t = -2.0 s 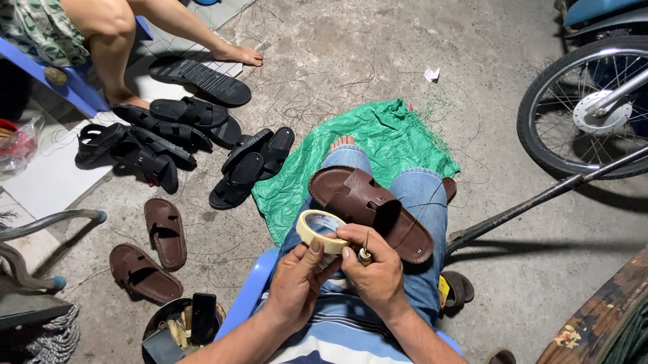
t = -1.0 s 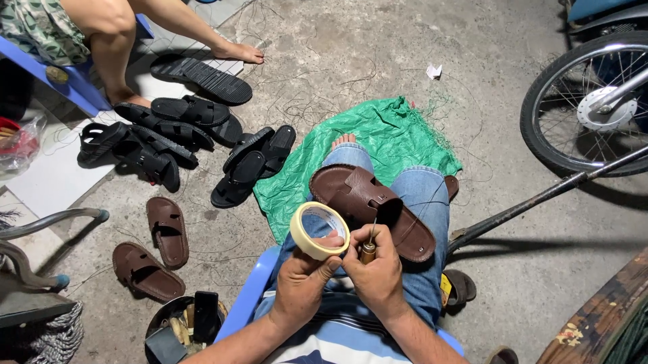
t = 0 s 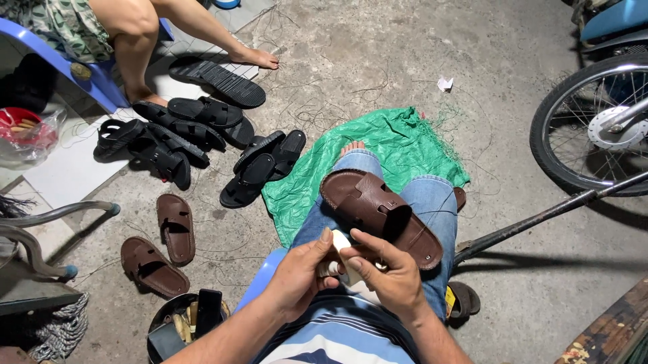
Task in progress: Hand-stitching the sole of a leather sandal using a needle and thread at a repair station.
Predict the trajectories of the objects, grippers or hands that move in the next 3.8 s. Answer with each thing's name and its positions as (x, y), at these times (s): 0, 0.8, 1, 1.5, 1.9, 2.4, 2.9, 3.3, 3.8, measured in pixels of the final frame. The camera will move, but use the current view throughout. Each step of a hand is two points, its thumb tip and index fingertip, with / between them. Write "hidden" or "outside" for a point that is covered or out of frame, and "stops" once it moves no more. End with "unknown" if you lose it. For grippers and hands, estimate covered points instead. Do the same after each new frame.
roll of cream masking tape: (341, 249) (339, 233) (333, 215) (359, 246) (369, 280) (357, 251) (344, 202) (316, 225) (317, 241)
wooden-handled stitching awl: (381, 265) (375, 273) (374, 275) (382, 258) (414, 247) (446, 244) (384, 267) (376, 265) hidden
left hand: (332, 234)/(346, 251) (337, 210)/(346, 228) (326, 187)/(340, 195) (356, 269)/(372, 257) (355, 320)/(364, 303) (346, 289)/(350, 272) (346, 234)/(345, 196) (347, 251)/(330, 203) (356, 256)/(374, 226)
right hand: (353, 265)/(355, 233) (347, 275)/(347, 240) (348, 274)/(348, 237) (359, 258)/(360, 217) (391, 247)/(396, 194) (422, 247)/(420, 180) (360, 262)/(366, 210) (353, 257)/(348, 227) (356, 250)/(350, 247)

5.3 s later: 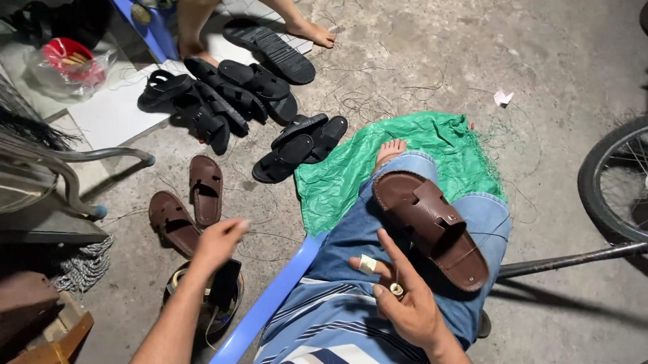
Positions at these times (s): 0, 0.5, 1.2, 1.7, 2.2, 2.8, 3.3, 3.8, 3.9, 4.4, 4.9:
wooden-handled stitching awl: (396, 289) (413, 299) (439, 298) (460, 290) (442, 280) (441, 310) (462, 283) (491, 295) (487, 296) (461, 303) (460, 299)
left hand: (248, 228)/(251, 231) (392, 277)/(397, 265) (385, 265)/(384, 264) (401, 278)/(408, 262) (404, 262)/(416, 270) (387, 216)/(404, 219) (422, 292)/(431, 300) (419, 276)/(425, 276) (418, 268)/(426, 266) (416, 257)/(427, 240) (418, 267)/(427, 267)
right hand: (374, 286)/(384, 232) (397, 295)/(406, 239) (418, 292)/(439, 240) (437, 284)/(457, 227) (429, 277)/(449, 221) (418, 303)/(425, 252) (443, 275)/(467, 222) (464, 286)/(484, 225) (460, 290)/(476, 227) (436, 297)/(449, 235) (437, 294)/(450, 233)

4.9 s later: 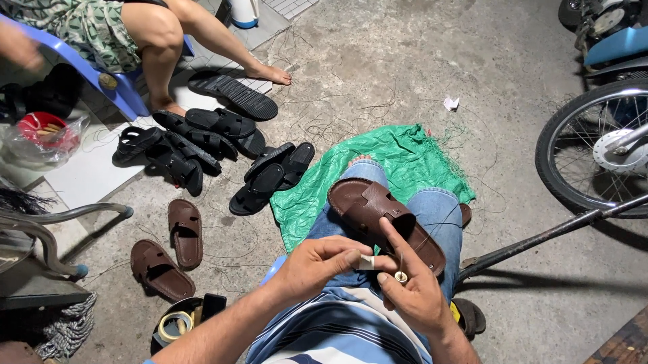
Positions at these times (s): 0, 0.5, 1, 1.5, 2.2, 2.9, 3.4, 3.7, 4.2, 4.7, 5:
brown leather sandal: (384, 221) (384, 221) (384, 221) (384, 221) (384, 221) (384, 221) (384, 221) (384, 221) (435, 205) (451, 207) (432, 224)
wooden-handled stitching awl: (401, 277) (395, 279) (387, 284) (398, 275) (394, 278) (399, 308) (402, 308) (482, 268) (423, 296) (466, 309) (458, 308)
left hand: (357, 253)/(369, 254) (357, 249)/(363, 250) (355, 238)/(355, 246) (367, 275)/(370, 266) (365, 271)/(362, 258) (347, 267)/(381, 268) (376, 273)/(386, 263) (385, 270)/(393, 255) (421, 230)/(409, 238) (405, 221)/(405, 232) (388, 227)/(390, 240)
right hand: (381, 276)/(385, 220) (377, 278)/(380, 222) (376, 286)/(369, 229) (381, 273)/(389, 219) (373, 277)/(380, 226) (386, 278)/(371, 241) (388, 273)/(377, 239) (456, 256)/(460, 234) (411, 289)/(411, 272) (444, 292)/(456, 301) (439, 289)/(434, 281)

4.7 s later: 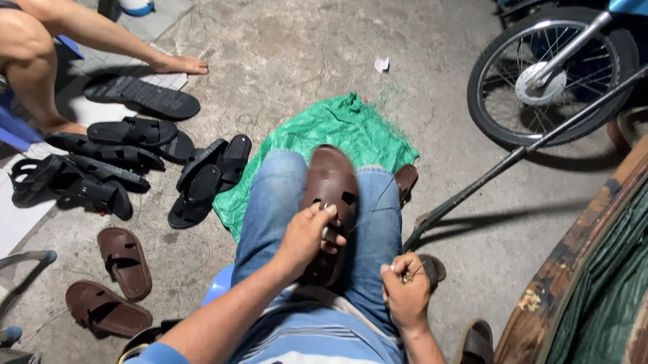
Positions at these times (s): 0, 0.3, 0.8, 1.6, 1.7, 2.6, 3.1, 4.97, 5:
brown leather sandal: (328, 210) (334, 229) (334, 220) (335, 227) (335, 224) (342, 236) (338, 228) (337, 221) (338, 221)
wooden-handled stitching awl: (407, 277) (399, 279) (383, 258) (376, 246) (377, 245) (386, 254) stops
left hand: (331, 207)/(334, 218) (318, 216)/(323, 228) (330, 261)/(325, 264) (255, 220)/(260, 215) (314, 229)/(317, 222) (322, 242)/(332, 220) (318, 234)/(321, 231) (557, 359)/(578, 361) (551, 356)/(573, 358)
right hand: (385, 265)/(397, 272) (379, 264)/(375, 256) (362, 249)/(359, 242) (360, 236)/(358, 223) (360, 236)/(359, 220) (363, 244)/(363, 231) (356, 246)/(357, 231) (367, 243)/(368, 243) (368, 243)/(369, 244)

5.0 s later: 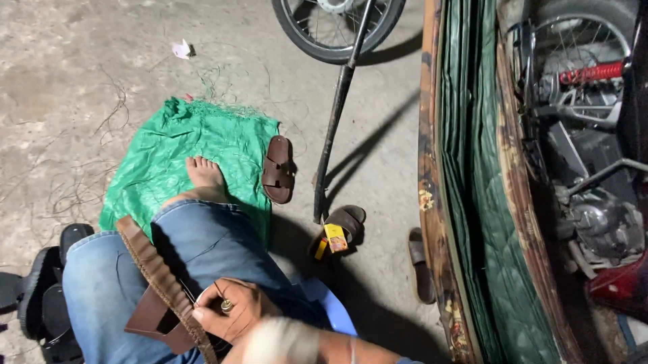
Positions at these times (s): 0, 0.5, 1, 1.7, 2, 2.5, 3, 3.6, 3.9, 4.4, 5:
brown leather sandal: (165, 298) (170, 298) (169, 299) (169, 299) (169, 299) (169, 299) (169, 299) (166, 295) (179, 289) (180, 285) (182, 283)
wooden-handled stitching awl: (227, 305) (229, 304) (238, 321) (224, 270) (145, 304) (299, 199) (426, 202) (337, 245) (289, 268) (178, 321) (195, 296)
left hand: (370, 360)/(385, 353) (357, 353)/(361, 333) unknown
right hand: (198, 309)/(204, 306) (195, 309)/(200, 308) (210, 293)/(214, 296) (200, 236)/(201, 225) (102, 268)/(106, 252) (286, 150)/(291, 146) (431, 175)/(437, 171) (290, 261)/(273, 234) (278, 247)/(263, 226) (199, 321)/(176, 320) (207, 313)/(184, 313)

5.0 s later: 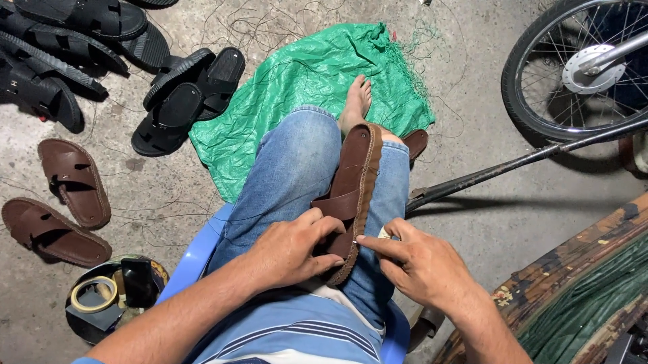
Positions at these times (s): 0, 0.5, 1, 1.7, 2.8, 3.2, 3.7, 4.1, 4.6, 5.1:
brown leather sandal: (349, 203) (350, 200) (348, 205) (348, 200) (353, 205) (355, 208) (347, 211) (352, 219) (352, 211) (347, 214)
wooden-handled stitching awl: (383, 237) hidden hidden hidden (407, 226) (396, 254) (429, 289) (414, 271) (397, 250) (397, 256)
left hand: (337, 261)/(340, 231) (346, 261)/(346, 233) (300, 290)/(305, 284) (316, 264)/(310, 256) (362, 269)/(357, 237) (350, 255)/(349, 254) (343, 269)/(344, 265) (326, 274)/(326, 248) (312, 335)/(324, 348) (329, 264)/(333, 261)
right hand: (386, 259)/(360, 238) (369, 255)/(362, 243) (364, 248)/(364, 248) (354, 249)/(349, 245) (402, 262)/(376, 236) (371, 251)/(368, 254) (409, 250)/(409, 251) (603, 252)/(606, 230) (379, 245)/(370, 241) (373, 246)/(366, 245)

